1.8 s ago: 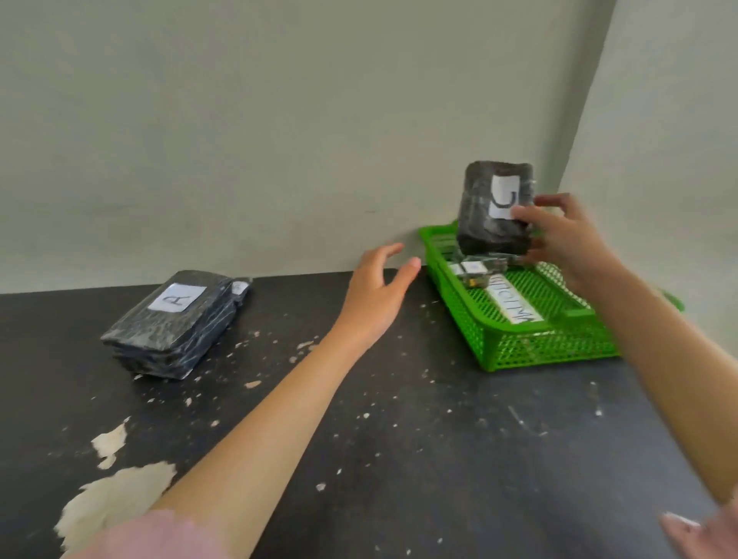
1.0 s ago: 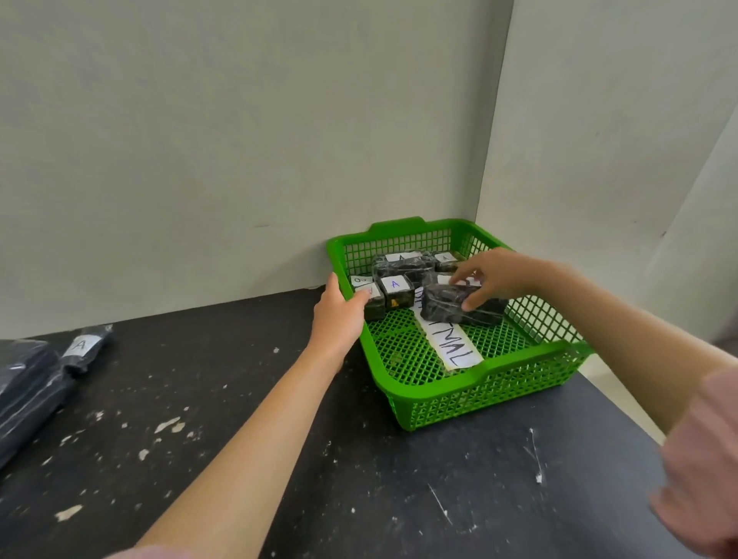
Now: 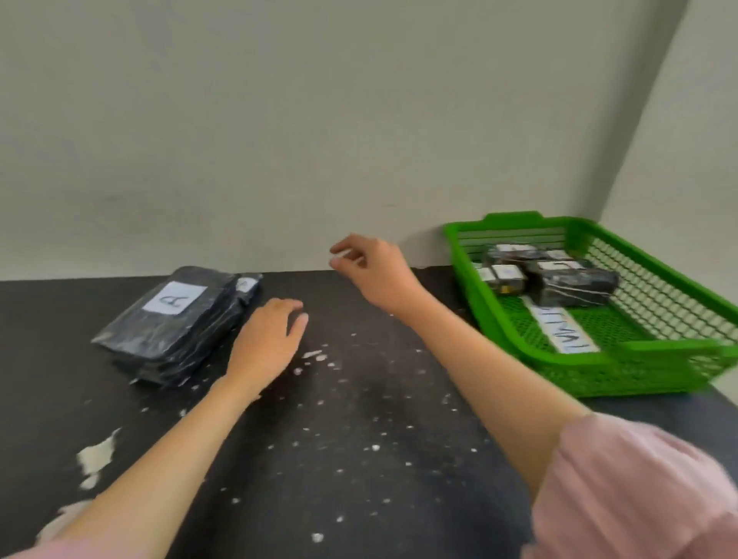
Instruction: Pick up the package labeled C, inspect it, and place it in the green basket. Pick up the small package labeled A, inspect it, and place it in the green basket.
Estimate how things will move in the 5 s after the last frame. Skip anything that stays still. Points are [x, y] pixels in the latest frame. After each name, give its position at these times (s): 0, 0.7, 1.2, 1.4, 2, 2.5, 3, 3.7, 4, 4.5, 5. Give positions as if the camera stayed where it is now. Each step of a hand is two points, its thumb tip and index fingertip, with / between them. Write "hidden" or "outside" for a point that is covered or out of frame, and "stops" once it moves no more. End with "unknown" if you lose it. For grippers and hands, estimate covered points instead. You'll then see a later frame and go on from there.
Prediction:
small black package labeled A: [247, 287] [252, 290] [312, 353] [309, 374] [301, 391] [303, 388] [292, 383] [286, 393] [284, 392] [287, 390] [289, 385]
left hand: [307, 309]/[302, 299] [249, 355]/[251, 330] [252, 353]/[258, 346] [282, 369]/[296, 364] [274, 406]/[282, 376] [280, 419]/[282, 375] [264, 398]/[270, 364] [274, 402]/[267, 371] [274, 399]/[267, 371] [258, 395]/[268, 369] [259, 387]/[265, 389]
right hand: [330, 259]/[330, 254] [240, 279]/[238, 281] [284, 373]/[303, 340] [269, 399]/[299, 357] [291, 387]/[309, 355] [300, 384]/[312, 358] [307, 388]/[304, 362] [293, 394]/[296, 372] [302, 391]/[295, 372] [317, 381]/[293, 376] [283, 397]/[300, 366]

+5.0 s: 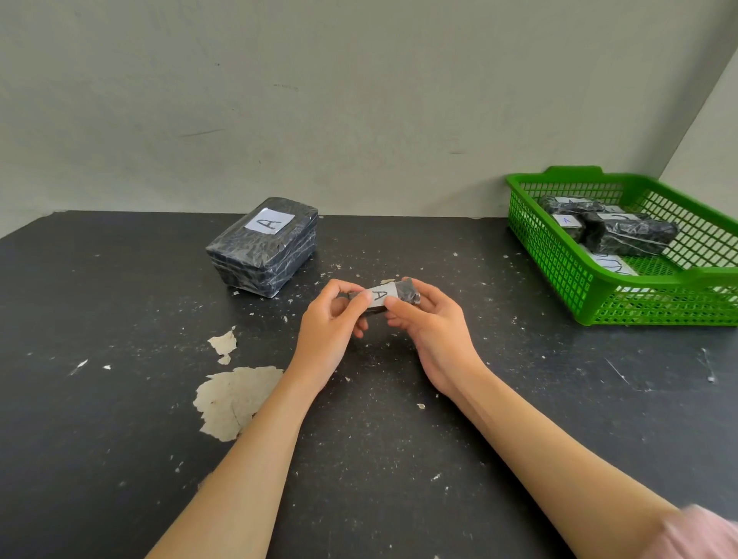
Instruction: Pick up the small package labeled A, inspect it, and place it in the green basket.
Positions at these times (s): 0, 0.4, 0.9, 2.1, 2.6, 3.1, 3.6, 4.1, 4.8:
small black package labeled A: [386, 295] [388, 300] [401, 299] [399, 303] [395, 294] [400, 291] [405, 292] [392, 291] [375, 297]
left hand: [366, 292]/[368, 295] [378, 296]/[370, 301] [387, 297]/[386, 322] [389, 307]/[387, 325] [379, 295]/[389, 318] [377, 298]/[388, 280] [378, 298]/[389, 281] [357, 284]/[377, 289] [347, 279]/[360, 294]
right hand: [388, 300]/[397, 279] [397, 301]/[395, 282] [409, 280]/[399, 279] [412, 280]/[400, 290] [398, 284]/[402, 263] [392, 295]/[411, 270] [402, 292]/[411, 274] [403, 287]/[403, 269] [374, 308]/[375, 288]

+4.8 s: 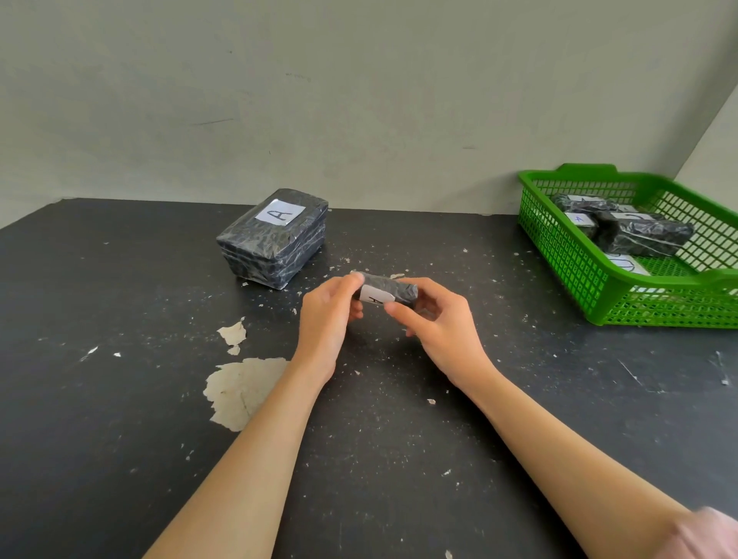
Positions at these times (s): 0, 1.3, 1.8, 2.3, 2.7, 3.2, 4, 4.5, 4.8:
small black package labeled A: [386, 292] [391, 288] [388, 290] [384, 281] [398, 281] [398, 283] [566, 208] [654, 220] [594, 237]
left hand: [359, 273]/[372, 288] [382, 270]/[394, 277] [384, 273]/[393, 272] [364, 267]/[369, 251] [398, 281]/[393, 264] [392, 280]/[396, 270] [496, 251]/[505, 237] [585, 198]/[556, 189] [572, 206]/[551, 184]
right hand: [386, 303]/[387, 282] [398, 290]/[390, 266] [402, 290]/[389, 269] [409, 289]/[404, 280] [420, 281]/[406, 273] [418, 285]/[405, 275] [556, 226]/[576, 197] [661, 226]/[653, 204] [605, 242]/[586, 230]

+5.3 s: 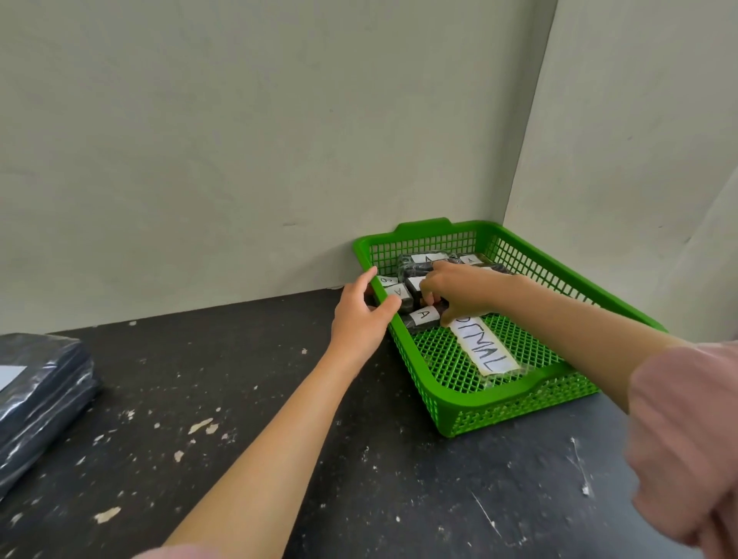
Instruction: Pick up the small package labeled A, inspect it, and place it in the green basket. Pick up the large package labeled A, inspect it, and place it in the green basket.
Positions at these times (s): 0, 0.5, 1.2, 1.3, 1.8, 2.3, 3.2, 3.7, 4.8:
small black package labeled A: [423, 316] [425, 334] stops
large black package labeled A: [32, 400] [32, 400] [63, 383] [70, 377] [191, 385] [192, 403] [203, 404] [197, 406] [194, 404]
left hand: [399, 289]/[378, 258] [300, 320]/[299, 304] outside outside [71, 444]/[31, 388] [47, 456]/[43, 410] [46, 458]/[28, 421] [51, 455]/[22, 423] [53, 457]/[43, 415]
right hand: [434, 321]/[422, 298] [358, 275]/[361, 259] [28, 417]/[45, 417] [41, 418]/[46, 423] [201, 426]/[231, 390] [90, 516]/[101, 467] [64, 432]/[72, 398] [87, 457]/[102, 406] [140, 499]/[195, 413]

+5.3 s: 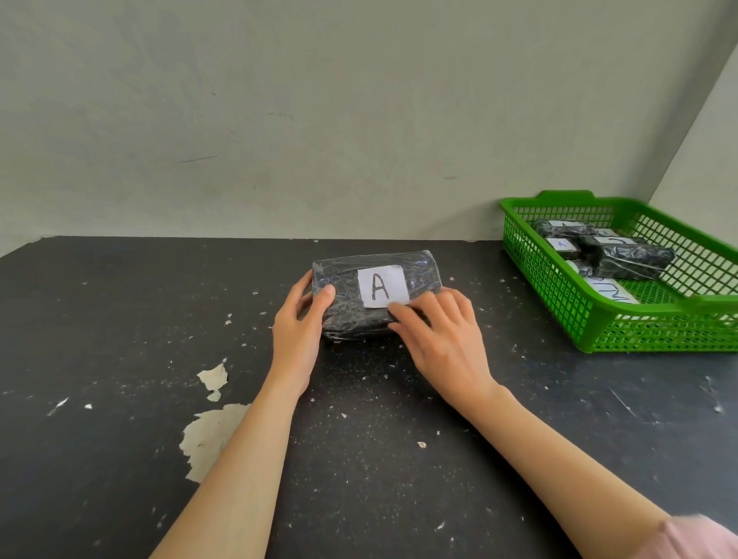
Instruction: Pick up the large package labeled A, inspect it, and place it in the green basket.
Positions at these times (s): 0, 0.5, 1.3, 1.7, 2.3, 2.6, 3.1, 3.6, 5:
large black package labeled A: [376, 294] [378, 294] [406, 296] [384, 288] [378, 287] [370, 286] [371, 285] [369, 281] [357, 283]
left hand: [332, 285]/[315, 264] [333, 286]/[317, 266] [384, 303]/[346, 251] [347, 286]/[321, 255] [345, 285]/[318, 255] [335, 280]/[308, 256] [350, 286]/[305, 257] [378, 302]/[365, 283] [356, 286]/[351, 256]
right hand: [403, 311]/[403, 302] [388, 328]/[349, 304] [432, 269]/[455, 252] [391, 269]/[438, 244] [368, 281]/[443, 241] [374, 293]/[425, 245] [402, 289]/[423, 245] [405, 286]/[419, 247] [379, 287]/[405, 258]

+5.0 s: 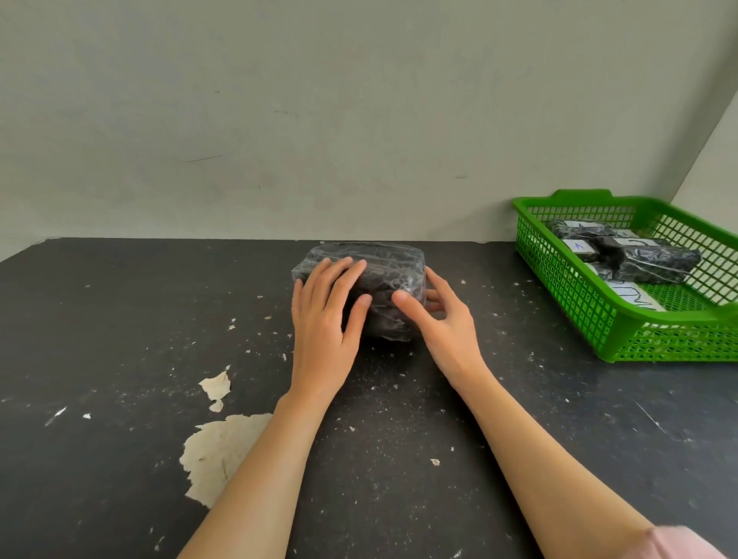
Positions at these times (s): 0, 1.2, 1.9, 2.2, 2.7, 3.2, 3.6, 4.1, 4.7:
left hand: [365, 291]/[359, 259] [344, 282]/[308, 249] [365, 297]/[301, 247] [364, 288]/[287, 254] [335, 276]/[285, 250] [362, 287]/[300, 259] [318, 286]/[299, 263] [323, 292]/[307, 263] [347, 291]/[310, 259]
right hand: [389, 292]/[415, 261] [393, 295]/[406, 272] [397, 293]/[416, 270] [395, 293]/[408, 271] [380, 301]/[423, 256] [395, 292]/[427, 277] [391, 299]/[427, 269] [400, 294]/[432, 271] [411, 286]/[435, 270]

